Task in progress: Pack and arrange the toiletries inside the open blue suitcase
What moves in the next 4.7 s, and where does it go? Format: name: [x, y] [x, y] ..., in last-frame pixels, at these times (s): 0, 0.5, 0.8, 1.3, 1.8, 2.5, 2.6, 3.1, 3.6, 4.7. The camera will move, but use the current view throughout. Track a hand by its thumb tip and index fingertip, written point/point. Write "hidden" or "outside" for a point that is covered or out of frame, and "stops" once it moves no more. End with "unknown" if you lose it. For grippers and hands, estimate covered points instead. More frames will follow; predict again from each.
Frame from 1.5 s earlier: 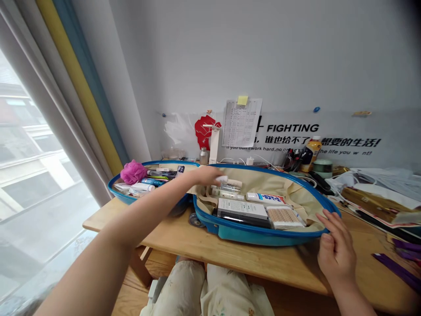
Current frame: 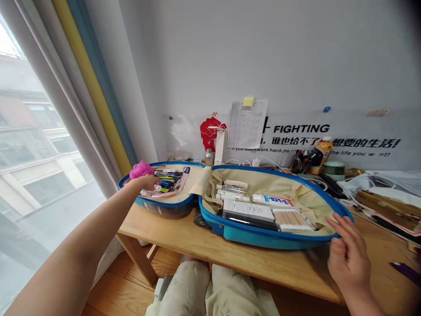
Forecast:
blue tube: [166, 183] [166, 183] [166, 183] [166, 183] [166, 183] [166, 183] [166, 183] [167, 176] [249, 172] [273, 192]
white squeeze tube: [153, 186] [165, 173] [237, 182] [252, 197] [246, 198] stops
left hand: [152, 191]/[160, 186] [171, 177]/[173, 170] [235, 187]/[239, 177] [253, 203]/[254, 196] [245, 181]/[248, 183] [157, 186]/[162, 179] [157, 187]/[162, 179] [162, 181]/[164, 173] [248, 177]/[242, 167] [261, 193]/[265, 182]

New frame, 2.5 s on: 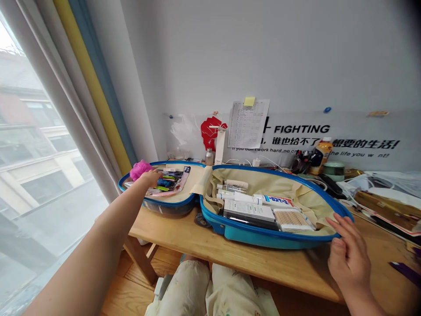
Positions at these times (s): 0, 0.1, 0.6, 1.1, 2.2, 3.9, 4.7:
blue tube: [165, 183] [165, 183] [168, 175] [250, 172] [273, 192] [269, 191] [269, 191]
left hand: [157, 185]/[162, 178] [157, 186]/[162, 179] [162, 181]/[164, 172] [248, 177]/[242, 167] [261, 193]/[265, 182] unknown

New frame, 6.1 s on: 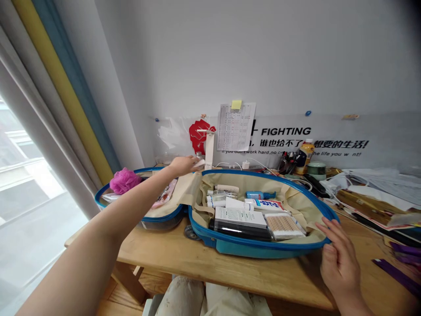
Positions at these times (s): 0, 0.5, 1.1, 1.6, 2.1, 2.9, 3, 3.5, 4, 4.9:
small white and peach box: [199, 163] [227, 179] [224, 183] stops
slim green packet: hidden hidden hidden [145, 196] [146, 197] [237, 210] [238, 211] [232, 212] stops
slim green and white packet: hidden hidden hidden hidden hidden [140, 197] [140, 197] [140, 197] [144, 196] [202, 171]
left hand: [199, 169]/[197, 162] [222, 183]/[224, 177] [189, 164]/[192, 163] [147, 186]/[153, 183] [149, 186]/[153, 184] [230, 211]/[236, 204] [228, 212]/[235, 203] [203, 179]/[207, 176] [148, 190]/[153, 187] [194, 174]/[198, 169]

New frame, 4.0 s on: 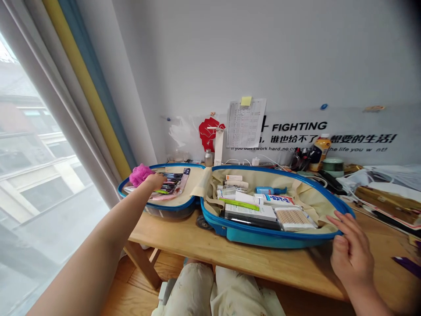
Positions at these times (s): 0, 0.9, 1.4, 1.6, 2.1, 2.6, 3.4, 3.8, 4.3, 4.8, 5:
round pink sponge in clear wrap: hidden hidden hidden hidden hidden hidden hidden hidden hidden [168, 191] [181, 166]
slim green and white packet: [159, 190] [213, 166] [245, 199] [240, 198] [240, 198] [240, 198] hidden hidden hidden hidden hidden
slim green packet: hidden hidden [157, 190] [157, 190] [161, 190] [163, 177] [247, 199] [237, 199] stops
left hand: [162, 185]/[166, 182] [205, 169]/[208, 165] [236, 198]/[238, 195] [226, 184]/[231, 181] [156, 192]/[161, 187] [165, 180]/[163, 181] [240, 199]/[244, 194] [216, 176]/[223, 173] [170, 205]/[173, 192] [165, 193]/[166, 194] [176, 170]/[180, 171]

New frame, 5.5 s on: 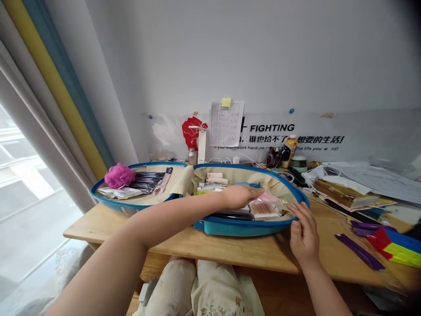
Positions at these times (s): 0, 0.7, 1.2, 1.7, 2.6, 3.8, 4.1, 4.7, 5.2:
round pink sponge in clear wrap: [267, 197] [256, 206] stops
left hand: [255, 198]/[263, 195] [204, 184]/[215, 179] [149, 186]/[148, 187] [160, 195]/[153, 196] [165, 190]/[163, 186] [229, 190]/[227, 186] [229, 189]/[227, 185] [231, 185]/[228, 181] [177, 163]/[178, 162]

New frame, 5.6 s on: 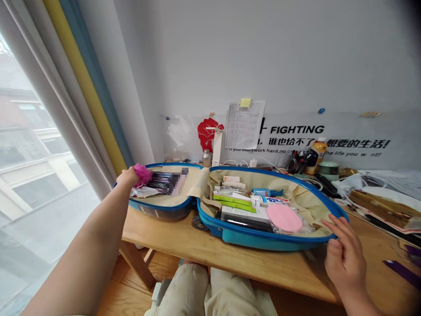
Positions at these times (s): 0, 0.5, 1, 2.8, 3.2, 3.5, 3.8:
magenta bath pouf: [141, 174] [234, 155] [288, 191] [281, 189] stops
silvery white sachet: [143, 190] [143, 190] [143, 190] [141, 189] [148, 174] [155, 160] [217, 160]
left hand: [151, 165]/[145, 167] [226, 157]/[222, 152] [283, 192]/[278, 181] [147, 200]/[150, 186] unknown

